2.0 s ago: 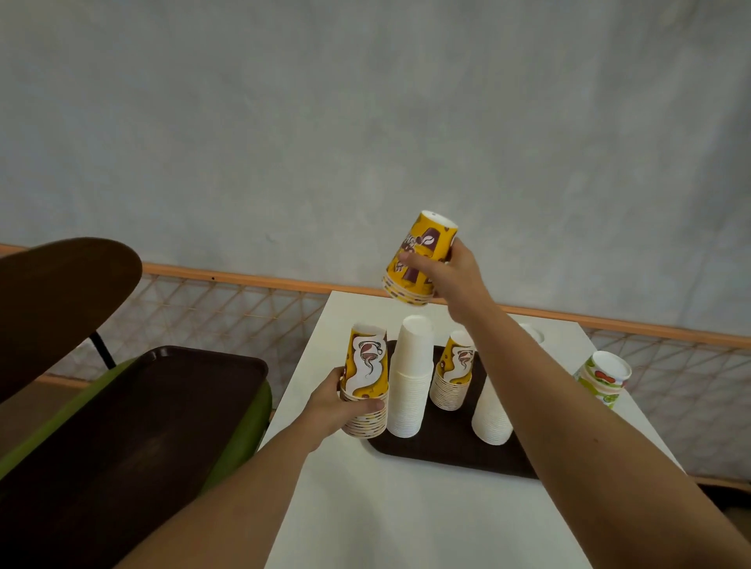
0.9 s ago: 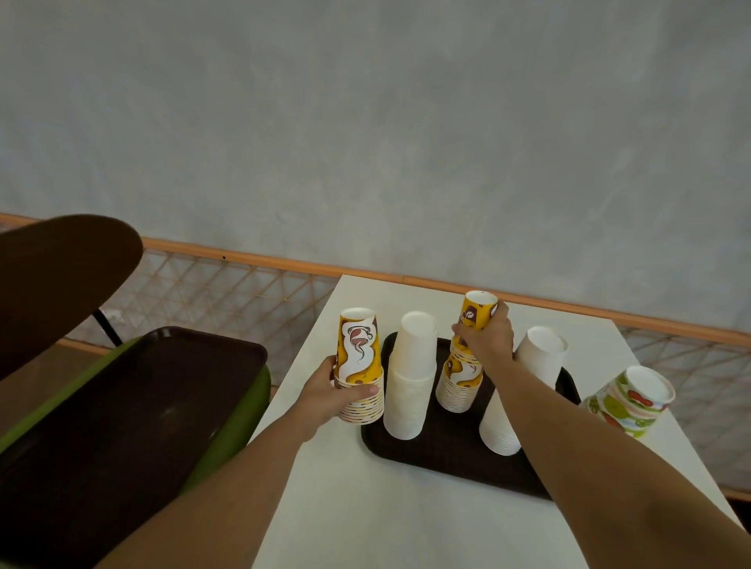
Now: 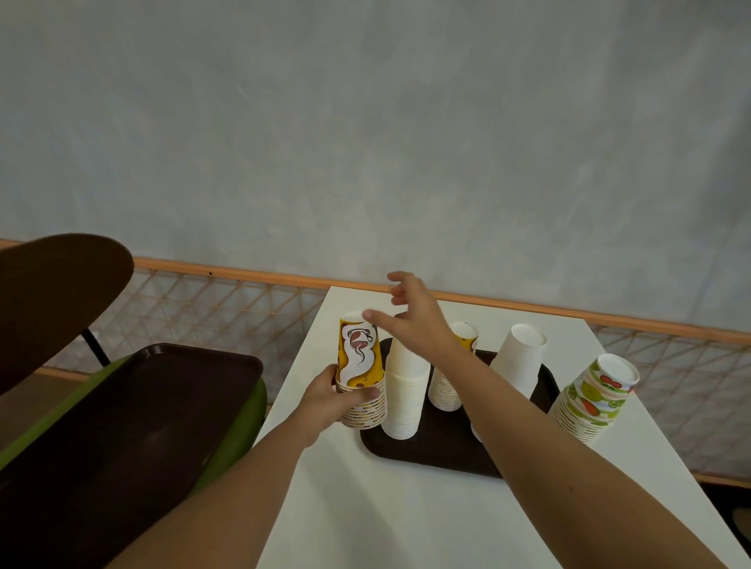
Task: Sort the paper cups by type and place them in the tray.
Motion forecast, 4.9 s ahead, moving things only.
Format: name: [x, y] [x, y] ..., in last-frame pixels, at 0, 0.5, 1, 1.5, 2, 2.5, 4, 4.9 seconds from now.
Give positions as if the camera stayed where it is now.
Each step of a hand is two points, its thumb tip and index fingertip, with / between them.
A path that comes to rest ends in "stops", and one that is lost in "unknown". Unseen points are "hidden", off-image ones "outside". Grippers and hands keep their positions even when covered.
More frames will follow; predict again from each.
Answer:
small bunch of yellow paper cups: [359, 351] [349, 346] [351, 333] [421, 245] [467, 295] [457, 349] stops
small bunch of yellow paper cups: hidden hidden hidden [355, 358] [361, 350] [360, 349] [332, 350] [379, 265]
short stack of yellow paper cups: [361, 375] [354, 381] [354, 395] [360, 378] [362, 369] [358, 368] [339, 378] [348, 370]
left hand: [378, 389]/[357, 365] [370, 393]/[349, 366] [370, 405]/[348, 368] [375, 401]/[354, 368] [378, 392]/[356, 364] [374, 389]/[354, 364] [353, 407]/[333, 368] [363, 404]/[344, 368]
right hand: [363, 310]/[386, 272] [331, 354]/[361, 325] [338, 331]/[357, 312] [409, 246]/[431, 236] [450, 296]/[476, 287] [450, 319]/[483, 306] [318, 349]/[341, 329] [374, 256]/[393, 249]

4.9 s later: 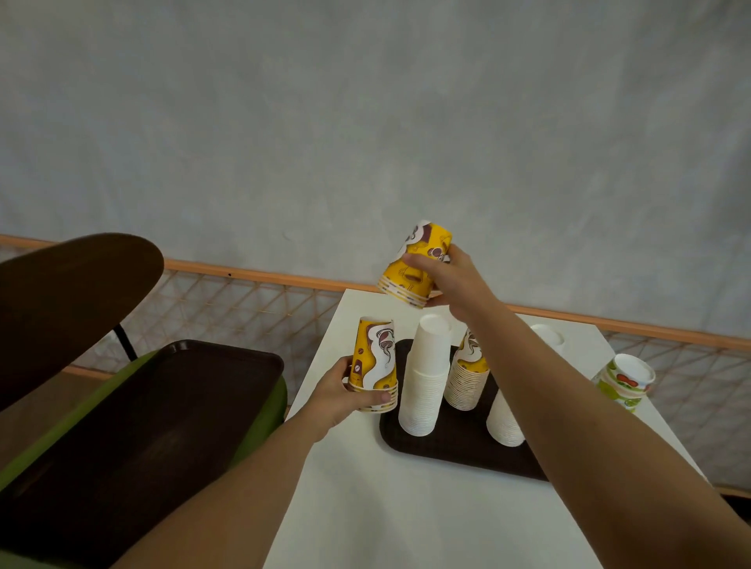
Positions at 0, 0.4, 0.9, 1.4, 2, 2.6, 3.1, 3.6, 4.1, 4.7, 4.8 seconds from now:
small bunch of yellow paper cups: [415, 263] [485, 266] [492, 305] [486, 331] [486, 331] [486, 331] [486, 331] [486, 331] hidden hidden hidden
short stack of yellow paper cups: [374, 365] [381, 357] [376, 353] [380, 352] [380, 346] [392, 308] [467, 255] [498, 265] [488, 309] [482, 326] [482, 326]
left hand: [389, 396]/[369, 363] [397, 386]/[376, 356] [396, 380]/[372, 353] [399, 378]/[376, 352] [398, 373]/[376, 344] [406, 338]/[384, 309] [479, 282]/[456, 255] [478, 286]/[489, 270] [467, 302]/[487, 295] [457, 264]/[462, 267] [445, 270]/[451, 276]
right hand: [404, 256]/[419, 250] [467, 260]/[490, 255] [471, 309]/[496, 297] [465, 311]/[499, 288] [383, 303]/[396, 272] [382, 295]/[407, 257] [465, 242]/[489, 218] [497, 256]/[522, 231] [487, 296]/[509, 268] [469, 276]/[474, 265] [464, 285]/[466, 278]

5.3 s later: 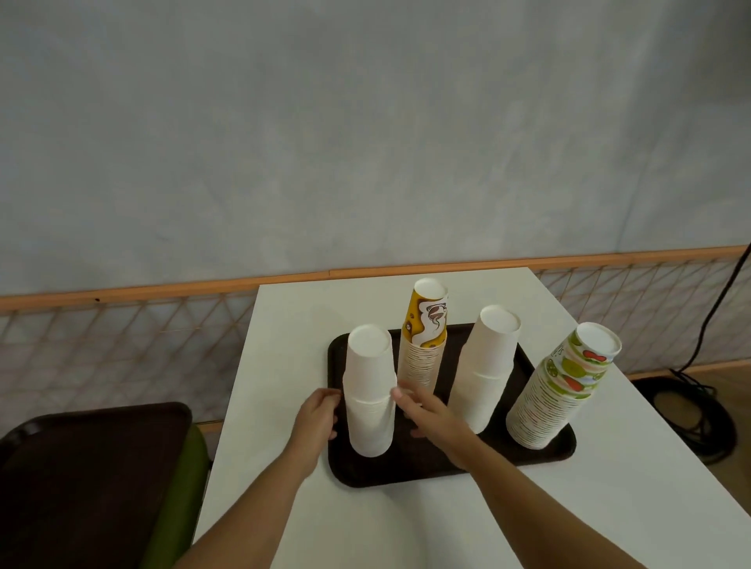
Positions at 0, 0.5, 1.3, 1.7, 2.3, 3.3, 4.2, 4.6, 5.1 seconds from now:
short stack of yellow paper cups: [426, 314] [426, 314] [426, 314] [426, 314] [426, 314] [414, 296] stops
tall stack of yellow paper cups: [421, 352] [421, 352] [421, 352] [421, 352] [421, 352] [410, 335] stops
stack of white paper cups: [370, 391] [368, 384] [360, 328] [360, 320] stops
left hand: [335, 393]/[344, 393] [345, 389]/[346, 394] [340, 335]/[344, 339] [338, 331]/[346, 335] [349, 364]/[352, 364] [386, 346]/[388, 350] [402, 381]/[402, 381] [464, 429]/[473, 434] [535, 413]/[518, 408]
right hand: [389, 387]/[393, 377] [383, 392]/[384, 391] [369, 341]/[376, 347] [366, 329]/[375, 337] [387, 381]/[390, 384] [401, 356]/[426, 343] [414, 412]/[411, 400] [493, 450]/[488, 447] [543, 413]/[555, 387]

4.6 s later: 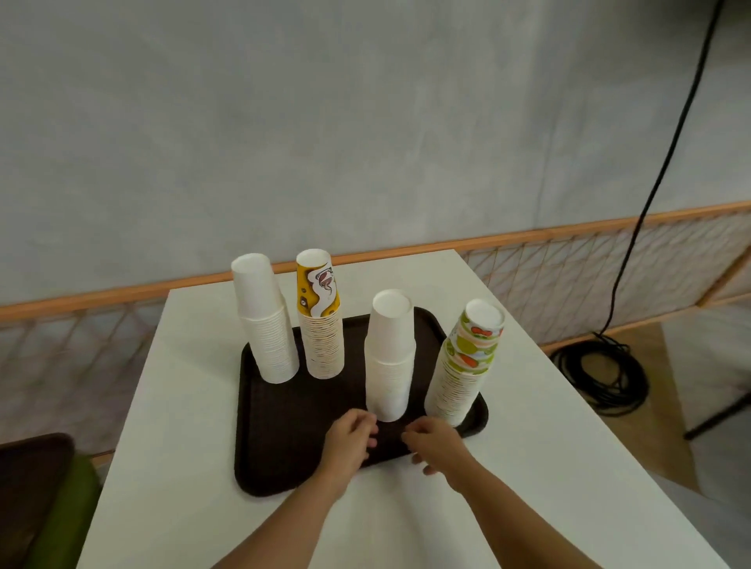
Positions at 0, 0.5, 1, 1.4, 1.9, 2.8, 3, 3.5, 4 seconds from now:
stack of white paper cups: [390, 355] [390, 355] [390, 355] [390, 355] [390, 355] [390, 355] [390, 355] [390, 341] [381, 315]
stack of green fruit-print cups: [465, 363] [467, 363] [452, 324] [441, 303] [433, 294] stops
left hand: [374, 419]/[382, 423] [441, 393]/[431, 390] [442, 354]/[425, 349] [437, 334]/[418, 333] [428, 325]/[411, 325] [436, 395]/[434, 392] [409, 419]/[407, 424] [386, 388]/[375, 378] [381, 361]/[369, 353]
right hand: [405, 436]/[402, 433] [447, 393]/[464, 365] [440, 352]/[443, 327] [433, 328]/[432, 307] [426, 317]/[427, 300] [430, 354]/[430, 356] [413, 362]/[411, 365] [407, 348]/[399, 362] [399, 323]/[394, 339]

